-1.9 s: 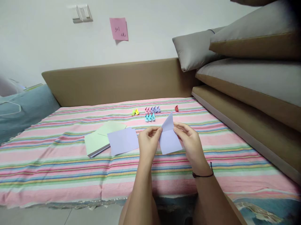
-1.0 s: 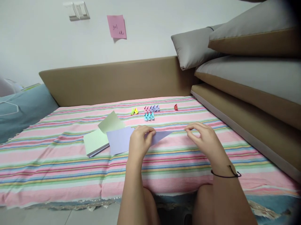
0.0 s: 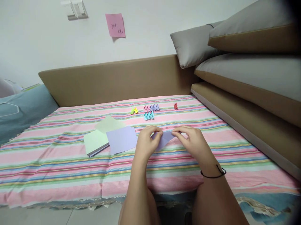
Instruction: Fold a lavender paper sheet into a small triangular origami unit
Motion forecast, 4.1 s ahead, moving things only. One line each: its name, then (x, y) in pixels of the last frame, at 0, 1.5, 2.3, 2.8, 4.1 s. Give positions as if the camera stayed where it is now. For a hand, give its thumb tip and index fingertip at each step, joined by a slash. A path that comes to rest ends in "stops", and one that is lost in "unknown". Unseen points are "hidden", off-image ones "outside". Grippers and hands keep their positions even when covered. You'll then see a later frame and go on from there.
lavender origami paper: (163, 138) (167, 140) (169, 133) (170, 133) (163, 127)
left hand: (162, 132)/(165, 134) (165, 130)/(163, 130) (161, 127)/(161, 127) (162, 127)/(163, 131) (161, 127)/(158, 123)
right hand: (174, 132)/(170, 135) (176, 127)/(173, 130) (175, 128)/(178, 133) (177, 126)/(178, 128) (174, 133)/(167, 135)

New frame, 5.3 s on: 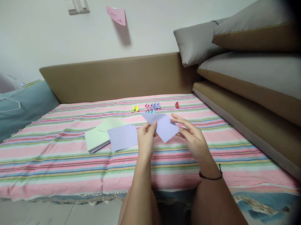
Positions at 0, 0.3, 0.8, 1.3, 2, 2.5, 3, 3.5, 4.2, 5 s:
lavender origami paper: (164, 126) (169, 130) (171, 135) (171, 135) (172, 138) (171, 135) (171, 137) (177, 130) stops
left hand: (158, 121)/(159, 121) (164, 126)/(165, 122) (163, 129)/(169, 127) (169, 129)/(169, 128) (169, 128)/(169, 130) (167, 125)/(168, 127) (168, 128)/(167, 126) (175, 132)/(171, 131) (173, 134)/(169, 136) (170, 131)/(169, 121)
right hand: (179, 127)/(171, 121) (177, 127)/(174, 118) (176, 126)/(175, 123) (175, 127)/(175, 125) (178, 124)/(176, 130) (174, 128)/(172, 129) (172, 129)/(171, 129) (179, 124)/(179, 124) (181, 123)/(183, 125) (183, 124)/(180, 119)

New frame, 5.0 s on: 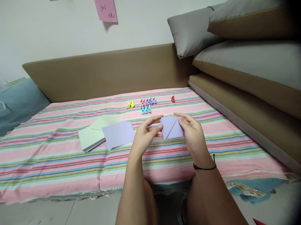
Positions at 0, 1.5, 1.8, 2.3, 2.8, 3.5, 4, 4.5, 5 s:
lavender origami paper: (172, 127) (167, 111) (164, 113) (159, 112) (153, 113) (165, 120) (167, 121) (171, 117) (175, 119)
left hand: (164, 125)/(164, 116) (169, 128)/(148, 100) (162, 124)/(160, 126) (164, 116)/(160, 112) (158, 115)/(157, 112) (168, 121)/(161, 117) (171, 122)/(164, 124) (175, 123)/(167, 117) (178, 124)/(174, 116)
right hand: (178, 118)/(175, 113) (175, 121)/(175, 118) (173, 124)/(171, 123) (164, 125)/(166, 124) (161, 125)/(165, 119) (178, 117)/(181, 110) (174, 118)/(173, 115) (177, 116)/(177, 113) (176, 116)/(172, 116)

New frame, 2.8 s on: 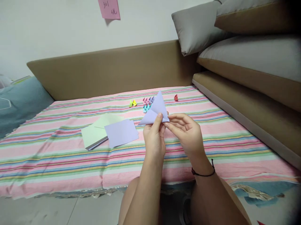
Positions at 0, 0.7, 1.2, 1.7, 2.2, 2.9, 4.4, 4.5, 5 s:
lavender origami paper: (157, 112) (170, 119) (171, 120) (176, 116) (180, 118) (191, 118) (175, 116) stops
left hand: (162, 113)/(160, 110) (172, 120)/(165, 115) (176, 121)/(168, 123) (180, 122)/(172, 116) (184, 123)/(179, 115) (194, 130)/(192, 117) (172, 118)/(170, 116) (172, 118)/(170, 117) (174, 119)/(171, 120)
right hand: (166, 124)/(170, 117) (183, 116)/(186, 109) (179, 117)/(178, 114) (182, 115)/(182, 112) (182, 115)/(177, 115) (179, 118)/(177, 120) (184, 113)/(182, 113) (186, 112)/(183, 114) (189, 112)/(188, 116)

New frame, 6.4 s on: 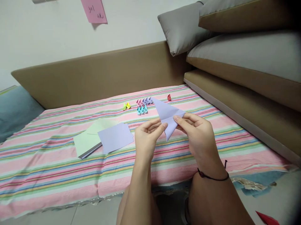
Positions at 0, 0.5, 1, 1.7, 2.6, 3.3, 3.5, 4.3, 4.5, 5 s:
right hand: (174, 117)/(175, 117) (174, 117)/(173, 118) (174, 117)/(174, 117) (173, 118)/(175, 118) (179, 114)/(177, 124) (175, 118)/(176, 119) (176, 118)/(174, 115) (179, 123)/(179, 117) (172, 127)/(174, 114) (171, 119)/(174, 124)

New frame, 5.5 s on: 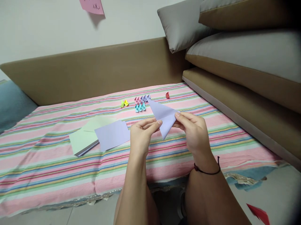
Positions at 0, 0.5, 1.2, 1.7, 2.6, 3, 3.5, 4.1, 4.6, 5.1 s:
lavender origami paper: (164, 117) (165, 117) (163, 117) (167, 125) (168, 119) (171, 118) (176, 116) (173, 117) (176, 116) (170, 117)
left hand: (165, 121)/(160, 119) (163, 121)/(160, 119) (162, 120)/(158, 118) (166, 128)/(162, 123) (163, 120)/(152, 114) (160, 117)/(151, 111) (149, 115)/(153, 113) (163, 122)/(158, 120) (154, 118)/(155, 117) (165, 120)/(159, 126)
right hand: (175, 113)/(173, 120) (180, 111)/(172, 115) (180, 110)/(175, 115) (167, 126)/(164, 122) (164, 118)/(163, 117) (167, 115)/(167, 116) (174, 113)/(174, 115) (169, 116)/(170, 117) (172, 114)/(173, 117) (167, 116)/(168, 117)

